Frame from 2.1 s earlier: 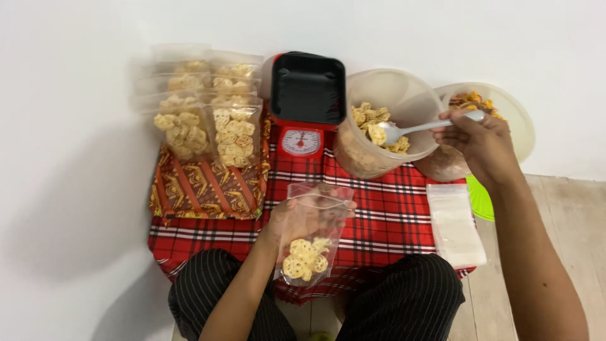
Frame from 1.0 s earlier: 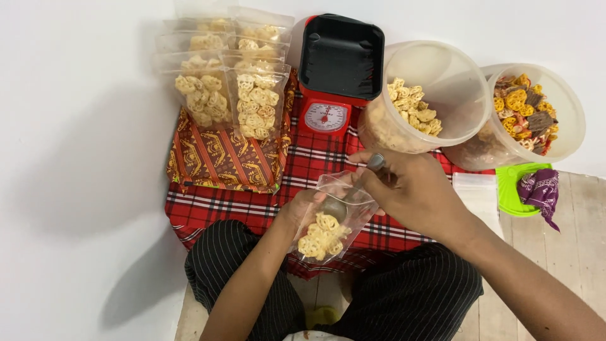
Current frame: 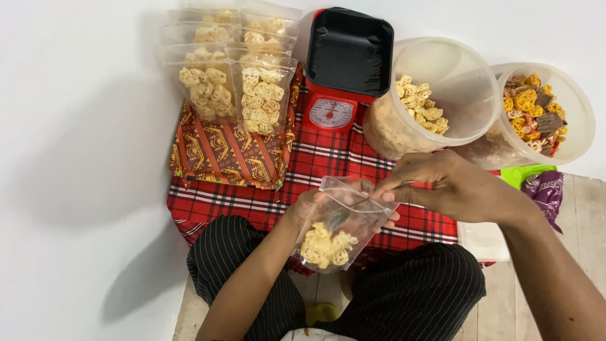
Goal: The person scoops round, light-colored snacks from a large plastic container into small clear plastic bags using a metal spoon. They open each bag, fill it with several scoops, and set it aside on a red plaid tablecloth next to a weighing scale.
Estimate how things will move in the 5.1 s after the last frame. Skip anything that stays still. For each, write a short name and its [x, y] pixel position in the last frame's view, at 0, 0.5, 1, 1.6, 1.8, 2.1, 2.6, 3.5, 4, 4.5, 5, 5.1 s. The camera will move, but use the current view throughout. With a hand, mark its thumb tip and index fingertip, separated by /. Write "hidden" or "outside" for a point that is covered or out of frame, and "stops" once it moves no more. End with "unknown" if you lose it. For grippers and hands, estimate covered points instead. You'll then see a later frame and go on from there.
clear zip bag of round snacks: [339, 224] [341, 223] [343, 203] [346, 195] [345, 192] [353, 180] [358, 174] [359, 174] [355, 173] [359, 177] [366, 174] [367, 173]
metal spoon: [365, 199] [364, 195] [510, 111] [465, 132] stops
left hand: [322, 200]/[369, 199] [323, 193]/[375, 191] [326, 164]/[363, 164] [321, 145]/[351, 145] [317, 142]/[348, 144] [351, 172]/[358, 163] [363, 195]/[363, 182] [361, 181]/[360, 172] [356, 178]/[356, 171] [364, 190]/[363, 174] [361, 186]/[355, 177] [360, 185]/[356, 175]
right hand: [391, 200]/[370, 197] [387, 189]/[370, 189] [546, 112]/[540, 110] [434, 164]/[451, 146] [356, 232]/[357, 192] [355, 228]/[358, 193] [359, 226]/[361, 194] [358, 216]/[360, 205] [375, 203]/[361, 201] [376, 204]/[372, 213] [379, 202]/[372, 205] [376, 200]/[368, 201]

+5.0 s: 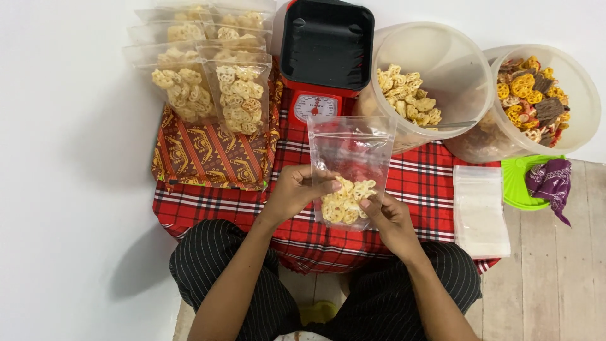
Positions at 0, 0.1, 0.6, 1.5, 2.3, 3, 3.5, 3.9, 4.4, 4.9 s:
clear zip bag of round snacks: [349, 173] [349, 173] [349, 171] [348, 169] [329, 184] [303, 203] [306, 200] stops
metal spoon: [454, 125] [454, 125] [454, 125] [454, 125] [454, 125] [454, 125] [440, 124] [428, 103] [413, 91] [426, 89]
left hand: [341, 187]/[336, 177] [341, 186]/[338, 175] [339, 184]/[338, 174] [338, 182]/[336, 172] [286, 163]/[329, 152] [247, 181]/[341, 164] [253, 180]/[343, 158] [259, 179]/[342, 160] [256, 180]/[343, 161] [264, 173]/[341, 160]
right hand: [364, 202]/[358, 205] [360, 201]/[353, 202] [355, 215]/[352, 199] [344, 221]/[346, 191] [335, 240]/[332, 203] [342, 247]/[328, 207] [436, 120]/[445, 107] [436, 101]/[436, 88] [418, 87]/[415, 86] [443, 79]/[439, 79]

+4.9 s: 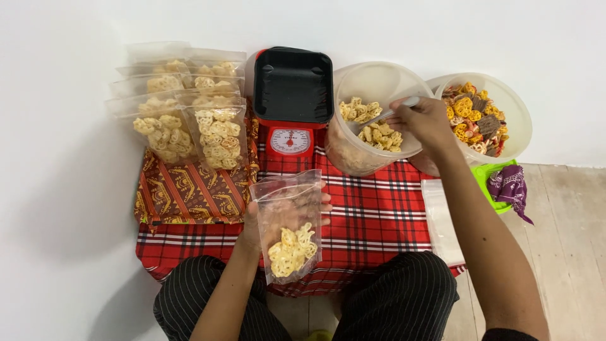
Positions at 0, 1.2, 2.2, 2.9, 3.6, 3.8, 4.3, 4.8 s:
clear zip bag of round snacks: [289, 227] [300, 245] [301, 237] stops
metal spoon: [383, 116] [352, 157] [327, 194] [328, 183] [406, 117] [393, 128] [394, 130] [399, 126]
left hand: [245, 203]/[316, 185] [272, 214]/[343, 214] [275, 210]/[340, 205] [273, 205]/[343, 207] [266, 206]/[339, 206] [260, 203]/[332, 203] stops
right hand: [396, 106]/[392, 107] [380, 134]/[370, 136] [345, 186]/[335, 185] [349, 174]/[337, 174] [428, 108]/[425, 106] [401, 125]/[399, 121] [399, 124]/[397, 124] [413, 116]/[409, 115]

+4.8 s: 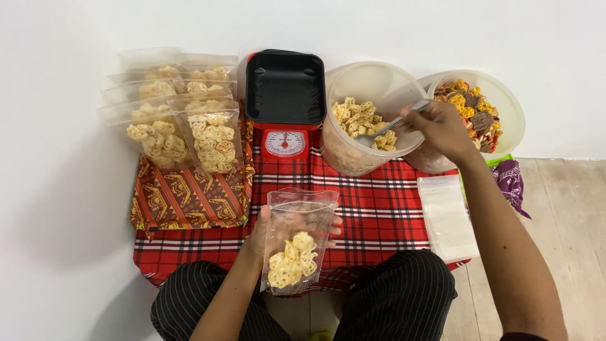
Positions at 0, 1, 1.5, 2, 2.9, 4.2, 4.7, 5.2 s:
metal spoon: [391, 124] [350, 154] [316, 194] [301, 206] [307, 216] [392, 127] [386, 131] [393, 120]
left hand: [255, 206]/[327, 205] [267, 207]/[334, 208] [263, 212]/[336, 211] [259, 213]/[335, 214] [258, 219]/[335, 212] [255, 207]/[331, 203] stops
right hand: [405, 114]/[401, 114] [370, 131]/[363, 128] [326, 179]/[320, 173] [312, 198]/[297, 187] [322, 205]/[312, 204] [402, 118]/[400, 117] [394, 123]/[390, 122] [411, 105]/[408, 104]

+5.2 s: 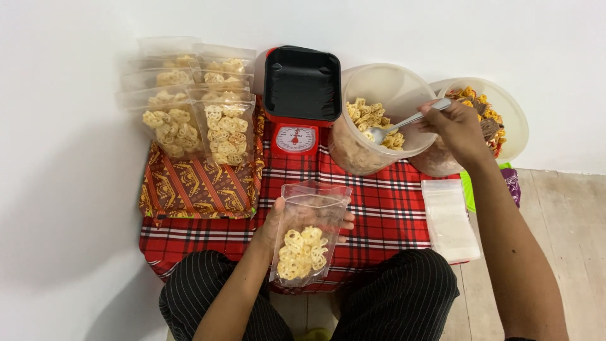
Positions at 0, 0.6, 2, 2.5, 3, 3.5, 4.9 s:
metal spoon: [405, 122] [401, 127] [346, 191] [346, 195] [342, 197] [409, 126] [395, 111]
left hand: [271, 197]/[342, 199] [281, 199]/[347, 201] [291, 207]/[354, 211] [287, 207]/[354, 210] [286, 205]/[353, 210] [278, 202]/[348, 209] [282, 202]/[348, 205]
right hand: [424, 108]/[421, 107] [426, 107]/[418, 109] [361, 191]/[348, 185] [361, 184]/[350, 183] [355, 185]/[347, 184] [436, 106]/[433, 108] [413, 99]/[409, 100]

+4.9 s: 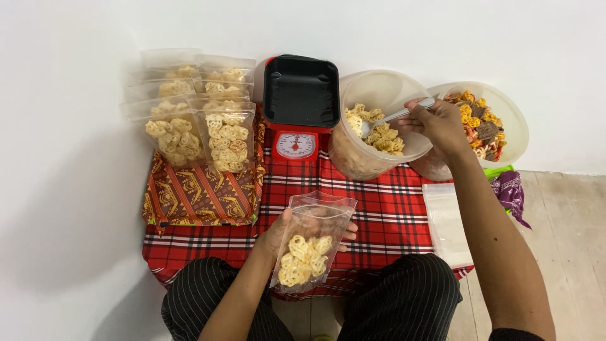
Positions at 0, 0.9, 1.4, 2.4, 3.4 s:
metal spoon: [393, 117] [420, 114] [374, 154] [344, 183] [347, 179]
right hand: [410, 104]/[407, 106] [439, 103]/[436, 104] [394, 132]/[387, 136] [355, 165]/[352, 169] [360, 173]/[352, 170]

